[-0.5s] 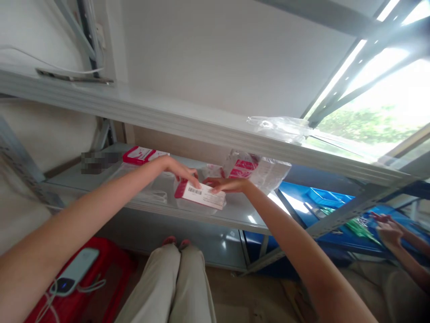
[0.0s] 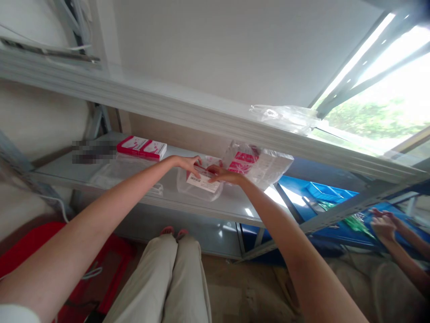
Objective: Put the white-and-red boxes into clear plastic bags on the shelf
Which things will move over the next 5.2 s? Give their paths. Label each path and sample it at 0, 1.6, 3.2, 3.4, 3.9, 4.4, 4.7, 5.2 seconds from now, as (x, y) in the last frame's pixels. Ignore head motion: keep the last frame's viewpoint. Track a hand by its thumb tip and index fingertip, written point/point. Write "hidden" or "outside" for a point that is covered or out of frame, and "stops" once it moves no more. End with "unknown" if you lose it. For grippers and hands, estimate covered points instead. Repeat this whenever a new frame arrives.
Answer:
white-and-red box: (204, 178) (202, 180) (185, 190) (184, 192) (187, 193) (193, 197) (190, 198) (192, 192)
clear plastic bag: (198, 186) (201, 189) (188, 201) (187, 204) (192, 205) (196, 198) (191, 194) (191, 192)
left hand: (199, 177)/(201, 165) (194, 197)/(199, 197) (185, 175)/(180, 175) (186, 185)/(181, 180) (185, 188)/(181, 182) (185, 185)/(185, 179) (173, 170)/(173, 173) (176, 179)/(171, 186)
right hand: (208, 182)/(204, 172) (204, 185)/(206, 168) (188, 202)/(194, 179) (189, 206)/(198, 180) (210, 202)/(208, 203) (202, 175)/(201, 174) (183, 207)/(190, 183) (182, 199)/(192, 181)

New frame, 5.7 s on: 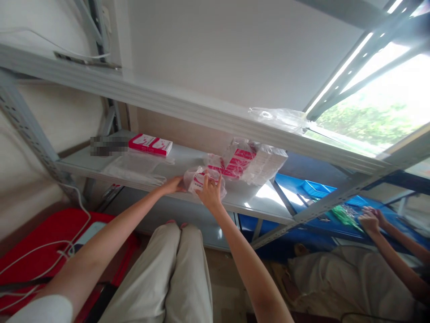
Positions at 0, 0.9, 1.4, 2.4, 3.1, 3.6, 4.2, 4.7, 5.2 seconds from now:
white-and-red box: (204, 183) (215, 186) (217, 183) (208, 182) (207, 187) (205, 186) (207, 187) (206, 187) (202, 184)
clear plastic bag: (204, 182) (213, 184) (220, 180) (207, 177) (208, 184) (206, 183) (208, 184) (205, 184) (202, 182)
left hand: (187, 191)/(191, 178) (203, 181)/(199, 166) (213, 162)/(210, 163) (215, 151)/(211, 155) (205, 170)/(209, 173) (202, 168)/(207, 169) (207, 175)/(209, 176) (205, 173)/(206, 173) (195, 167)/(197, 170)
right hand: (196, 189)/(204, 171) (215, 189)/(222, 178) (251, 170)/(245, 167) unknown

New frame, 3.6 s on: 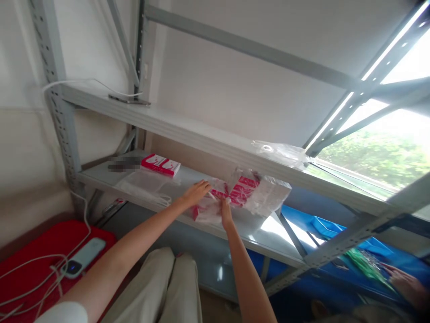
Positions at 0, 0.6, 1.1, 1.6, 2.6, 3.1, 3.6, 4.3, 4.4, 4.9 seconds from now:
white-and-red box: (208, 210) (210, 211) (208, 211) (204, 208) (197, 213) (198, 210) (218, 181) (223, 187) stops
clear plastic bag: (209, 206) (210, 208) (207, 208) (204, 206) (196, 209) (197, 207) (218, 180) (222, 184) stops
left hand: (206, 191)/(211, 192) (211, 199)/(212, 199) (208, 196)/(210, 197) (199, 189)/(201, 193) unknown
right hand: (223, 195)/(214, 196) (217, 196)/(214, 203) (218, 199)/(214, 192) (213, 215)/(211, 217) (211, 225)/(215, 210) (205, 222)/(208, 210) (223, 191)/(229, 184) (229, 199)/(234, 191) stops

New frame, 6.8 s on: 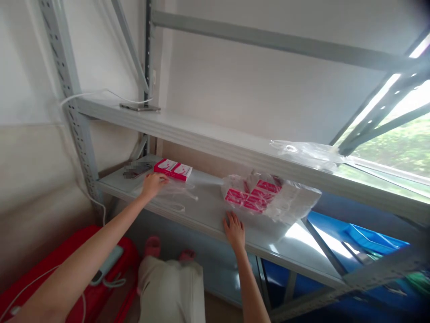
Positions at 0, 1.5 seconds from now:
clear plastic bag: (168, 189) (213, 210)
left hand: (168, 182)/(168, 183) (214, 215)/(220, 216)
right hand: (225, 222)/(228, 214) (226, 204)/(224, 203)

